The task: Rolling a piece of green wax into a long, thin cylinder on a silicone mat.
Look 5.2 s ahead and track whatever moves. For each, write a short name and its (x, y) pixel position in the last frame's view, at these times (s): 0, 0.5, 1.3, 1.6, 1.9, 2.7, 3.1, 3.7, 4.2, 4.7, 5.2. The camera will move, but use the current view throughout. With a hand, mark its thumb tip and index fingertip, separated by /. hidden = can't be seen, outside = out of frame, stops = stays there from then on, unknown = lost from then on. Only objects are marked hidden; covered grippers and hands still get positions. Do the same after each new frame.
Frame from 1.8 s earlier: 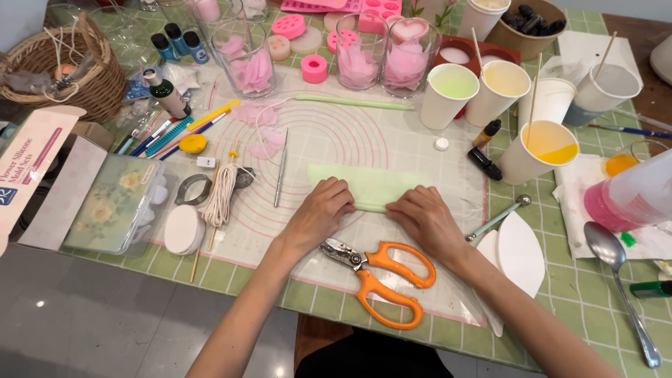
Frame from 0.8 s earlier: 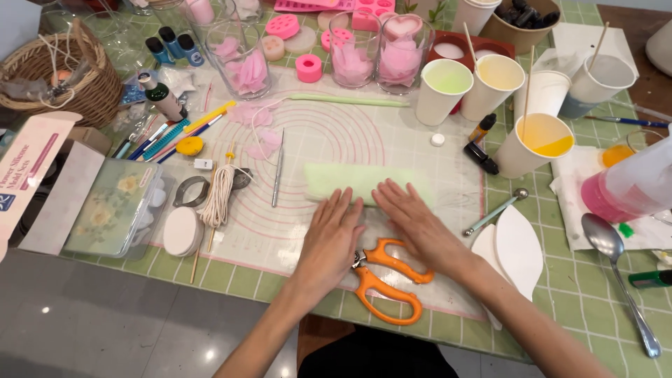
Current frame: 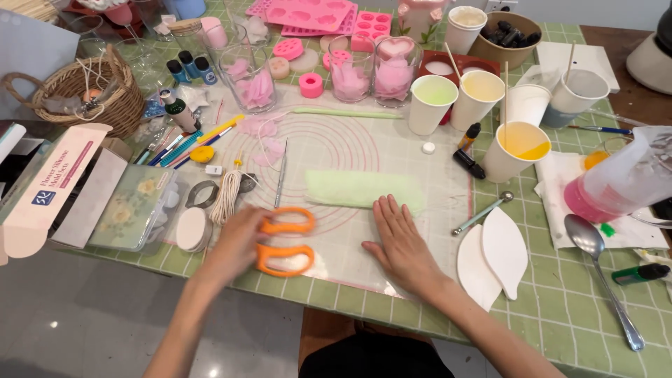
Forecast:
orange-handled shears: (269, 242) (251, 227) stops
left hand: (262, 239)/(272, 218) (359, 230)/(362, 200) (358, 223)/(359, 192) (359, 217)/(359, 191) (359, 214)/(360, 190) (360, 230)/(368, 201) (361, 232)/(366, 202) (368, 228)/(364, 196) (367, 223)/(362, 191) (350, 219)/(339, 191) (350, 214)/(335, 189)
right hand: (366, 244)/(379, 203) (368, 234)/(374, 201) (368, 230)/(376, 193) (365, 232)/(380, 195) (367, 232)/(379, 197) (374, 232)/(376, 201) (373, 235)/(376, 203) (375, 228)/(376, 196) (376, 219)/(376, 191) (375, 232)/(388, 197) (384, 224)/(392, 191)

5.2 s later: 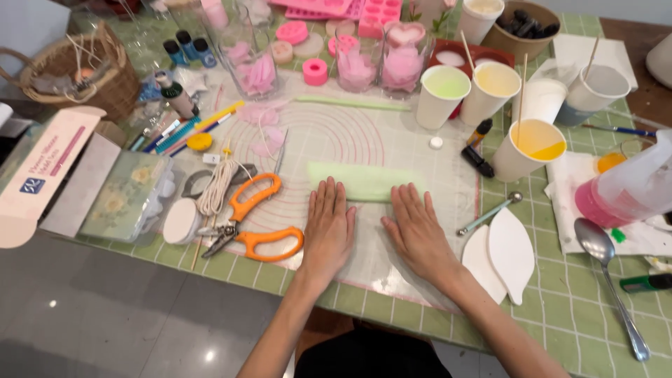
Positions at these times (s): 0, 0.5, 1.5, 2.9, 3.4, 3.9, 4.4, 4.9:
pale green wax piece: (369, 184) (372, 188) (368, 188) (373, 183) (371, 174) (370, 185) (369, 180) (369, 167)
left hand: (352, 213)/(338, 186) (366, 169)/(350, 139) (360, 187)/(347, 158) (361, 152)/(346, 123) (362, 139)/(343, 110) (358, 161)/(344, 132) (360, 148)/(342, 119) (354, 119)/(340, 96)
right hand: (387, 224)/(397, 189) (374, 169)/(394, 135) (374, 185)/(394, 148) (374, 155)/(395, 124) (375, 139)/(393, 114) (370, 163)/(383, 133) (371, 150)/(388, 117) (380, 122)/(381, 115)

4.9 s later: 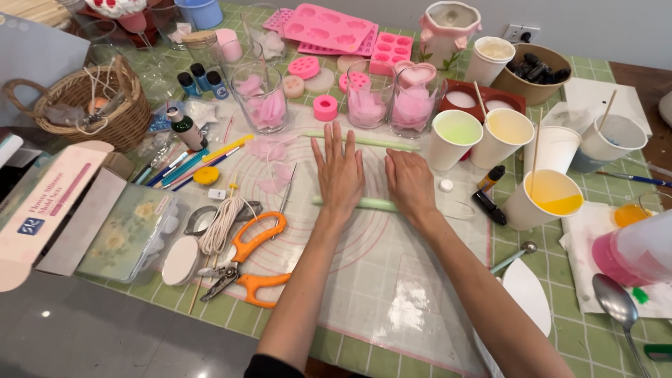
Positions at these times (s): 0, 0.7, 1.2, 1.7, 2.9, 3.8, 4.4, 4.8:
pale green wax piece: (376, 205) (375, 201) (375, 220) (373, 199) (371, 212) (368, 218) (371, 218) (372, 196)
left hand: (362, 156)/(348, 132) (372, 160)/(354, 128) (366, 206)/(352, 177) (368, 175)/(354, 148) (368, 195)/(353, 170) (358, 208)/(349, 181) (364, 212)/(351, 186) (366, 160)/(350, 129)
right hand: (387, 160)/(389, 152) (378, 171)/(392, 137) (376, 223)/(383, 191) (371, 179)/(387, 151) (371, 200)/(383, 170) (367, 216)/(372, 189) (369, 223)/(376, 193) (369, 163)/(384, 134)

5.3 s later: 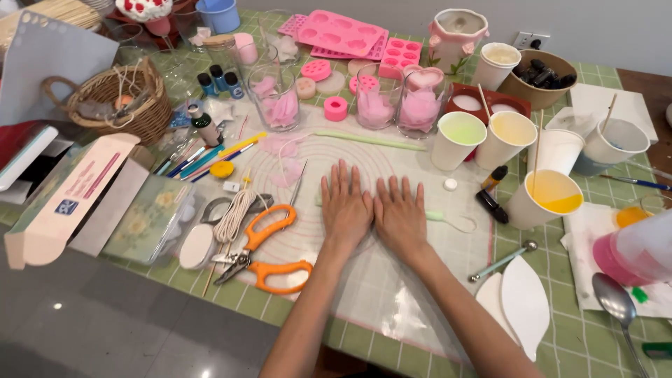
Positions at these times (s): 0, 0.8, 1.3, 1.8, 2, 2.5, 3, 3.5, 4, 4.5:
pale green wax piece: (378, 210) (375, 200) (371, 210) (371, 212) (371, 232) (374, 200) (373, 224) (373, 242) (375, 220) (371, 254)
left hand: (368, 196)/(353, 169) (368, 174)/(353, 148) (362, 203)/(343, 172) (361, 202)/(340, 173) (353, 244)/(333, 209) (363, 176)/(342, 149) (352, 220)/(340, 191) (366, 216)/(353, 184) (377, 170)/(365, 139) (372, 236)/(363, 203)
right hand: (376, 202)/(382, 180) (374, 183)/(388, 156) (380, 200)/(389, 171) (385, 210)/(406, 182) (390, 253)/(407, 220) (388, 190)/(398, 162) (387, 238)/(405, 201) (385, 240)/(394, 203) (377, 177)/(396, 148) (377, 248)/(389, 216)

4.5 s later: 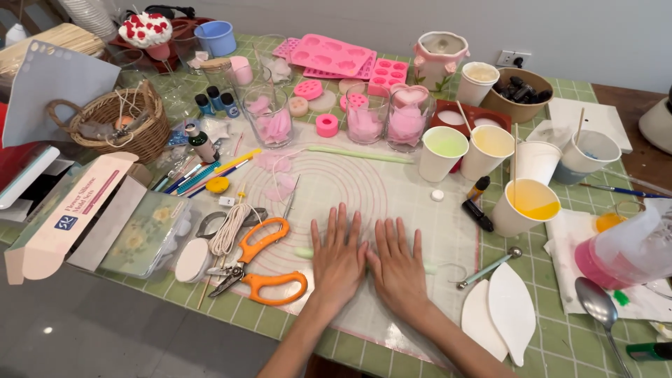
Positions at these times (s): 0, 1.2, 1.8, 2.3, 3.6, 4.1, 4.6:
pale green wax piece: (365, 261) (368, 230) (369, 255) (368, 223) (366, 230) (366, 258) (365, 222)
left hand: (365, 243)/(355, 211) (368, 192)/(355, 163) (370, 236)/(356, 203) (368, 178)/(353, 151) (365, 186)/(345, 161) (365, 243)/(350, 214) (366, 175)/(349, 148)
right hand: (370, 255)/(382, 223) (369, 196)/(386, 165) (374, 245)/(390, 213) (372, 184)/(387, 154) (371, 201)/(389, 171) (378, 258)/(386, 226) (371, 185)/(387, 156)

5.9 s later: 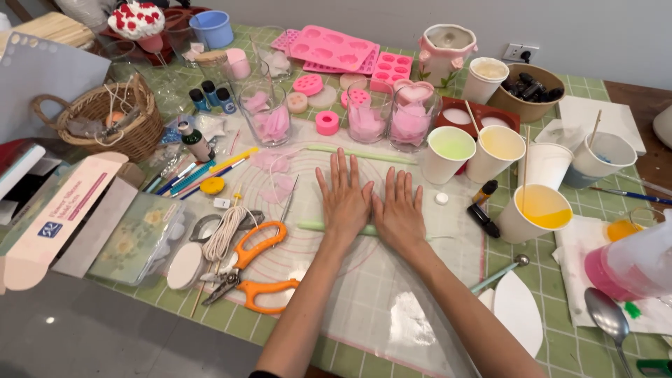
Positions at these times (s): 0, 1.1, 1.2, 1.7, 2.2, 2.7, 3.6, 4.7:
pale green wax piece: (369, 230) (363, 282) (363, 278) (371, 237) (368, 232) (369, 230) (370, 221) (367, 223)
left hand: (371, 181)/(353, 152) (331, 297)/(326, 256) (350, 314)/(349, 274) (378, 223)/(371, 195) (380, 219)/(370, 189) (381, 206)/(366, 178) (380, 196)/(363, 167) (376, 194)/(355, 166)
right hand: (374, 198)/(393, 170) (390, 318)/(408, 266) (385, 328)/(392, 282) (382, 236)/(386, 202) (385, 237)/(398, 206) (383, 215)/(404, 187) (385, 211)/(397, 181) (378, 210)/(385, 182)

